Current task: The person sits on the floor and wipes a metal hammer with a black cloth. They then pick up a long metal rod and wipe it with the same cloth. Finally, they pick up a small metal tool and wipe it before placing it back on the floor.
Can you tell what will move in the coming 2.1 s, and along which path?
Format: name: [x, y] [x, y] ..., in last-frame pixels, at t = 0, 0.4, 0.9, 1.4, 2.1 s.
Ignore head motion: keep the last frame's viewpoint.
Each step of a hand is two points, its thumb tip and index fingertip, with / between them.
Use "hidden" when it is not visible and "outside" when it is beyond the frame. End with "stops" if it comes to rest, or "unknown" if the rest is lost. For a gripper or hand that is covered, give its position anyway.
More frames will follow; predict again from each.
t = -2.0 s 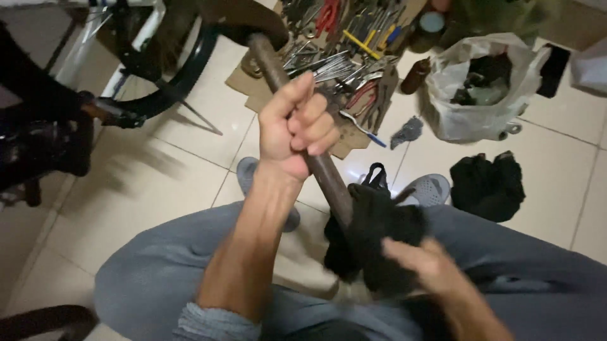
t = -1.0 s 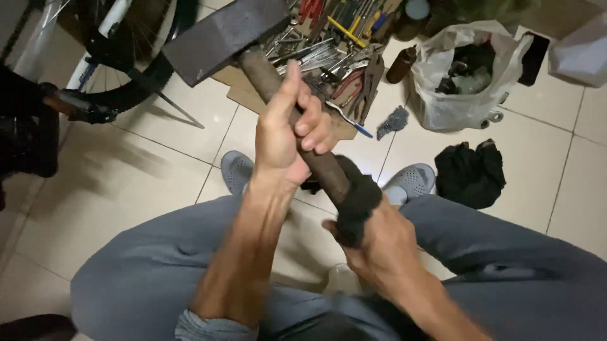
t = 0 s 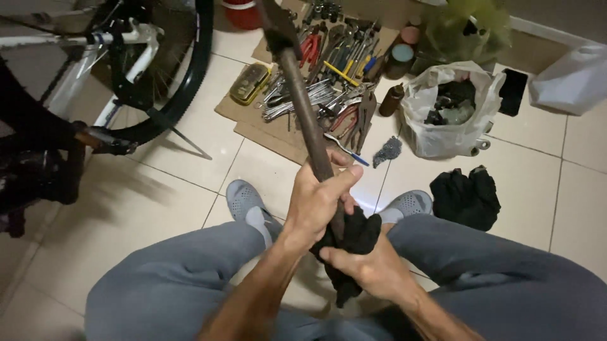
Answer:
large hammer with brown handle: [304, 116] [240, 88] [242, 98] [312, 75] [356, 56]
black wiping cloth: [351, 248] [395, 222] [378, 173] [335, 168] [317, 125]
left hand: [359, 168]/[348, 168] [279, 132]/[265, 114] [252, 132]/[242, 127] [311, 98]/[307, 97] [358, 83]/[356, 89]
right hand: [321, 247]/[327, 234] [388, 228]/[381, 201] [370, 158]/[384, 152] [305, 128]/[307, 133] [325, 105]/[328, 103]

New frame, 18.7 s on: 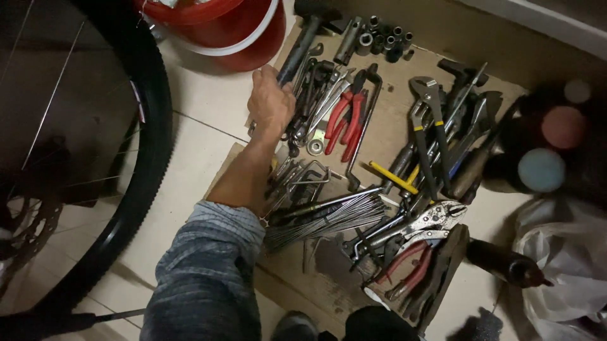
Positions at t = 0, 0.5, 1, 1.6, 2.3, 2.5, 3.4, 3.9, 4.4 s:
black wiping cloth: hidden hidden outside outside [408, 257] [411, 225] [410, 309] [374, 323] outside
small hammer with gray metal handle: [295, 59] [297, 60] [362, 127] [434, 237] [425, 202] [427, 232] [419, 303] [356, 242] [330, 230]
left hand: [289, 86]/[277, 75] [289, 88]/[279, 79] [344, 161]/[332, 149] [413, 278]/[397, 268] [392, 272]/[390, 261] [422, 280]/[417, 288] [428, 262]/[437, 259] [331, 201]/[360, 202] [311, 167]/[331, 184]

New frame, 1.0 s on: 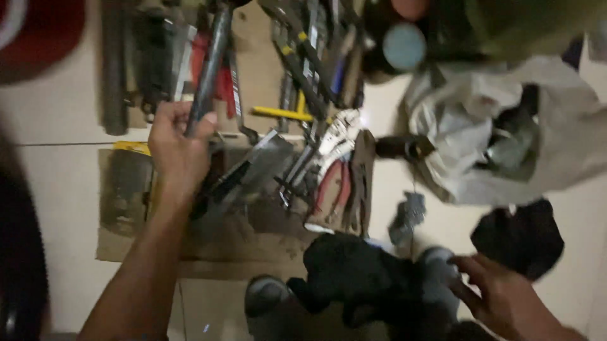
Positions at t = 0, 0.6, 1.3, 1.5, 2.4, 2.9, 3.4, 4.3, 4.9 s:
black wiping cloth: [356, 273] [344, 279] [285, 191] [273, 158] [286, 244] [282, 266] [266, 304] [259, 246] [272, 224]
small hammer with gray metal handle: [211, 71] [321, 155] [304, 125] [307, 155] [294, 234] [210, 207] [180, 206] [273, 239] [273, 247]
left hand: [211, 117]/[193, 110] [316, 203]/[304, 199] [302, 206]/[300, 196] [319, 202]/[324, 210] [272, 194]/[299, 182] [149, 178]/[192, 162] [109, 148]/[146, 157] [284, 249]/[277, 263] [292, 267]/[271, 263]
right hand: [449, 288]/[448, 267] [387, 283]/[382, 270] [305, 180]/[322, 175] [321, 119]/[343, 121] [291, 223]/[286, 186] [311, 259]/[310, 202] [283, 273]/[281, 248] [283, 220]/[279, 176] [290, 201]/[289, 166]

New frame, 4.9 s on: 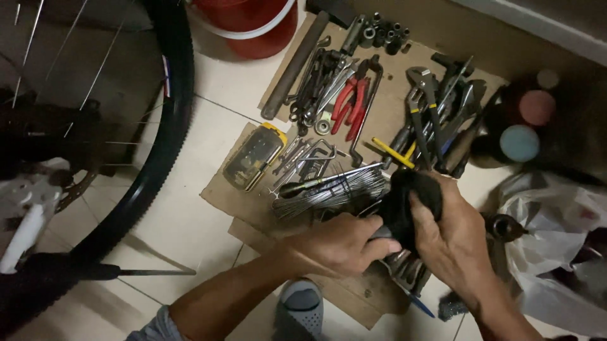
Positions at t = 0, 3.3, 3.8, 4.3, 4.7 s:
black wiping cloth: [410, 204] hidden hidden [357, 269] [357, 272]
small hammer with gray metal handle: [381, 231] [320, 39] [320, 40] [330, 39] [330, 39]
left hand: [395, 251]/[371, 246] [314, 62]/[303, 65] [313, 55]/[305, 56] [342, 69]/[339, 55] [452, 132]/[416, 101]

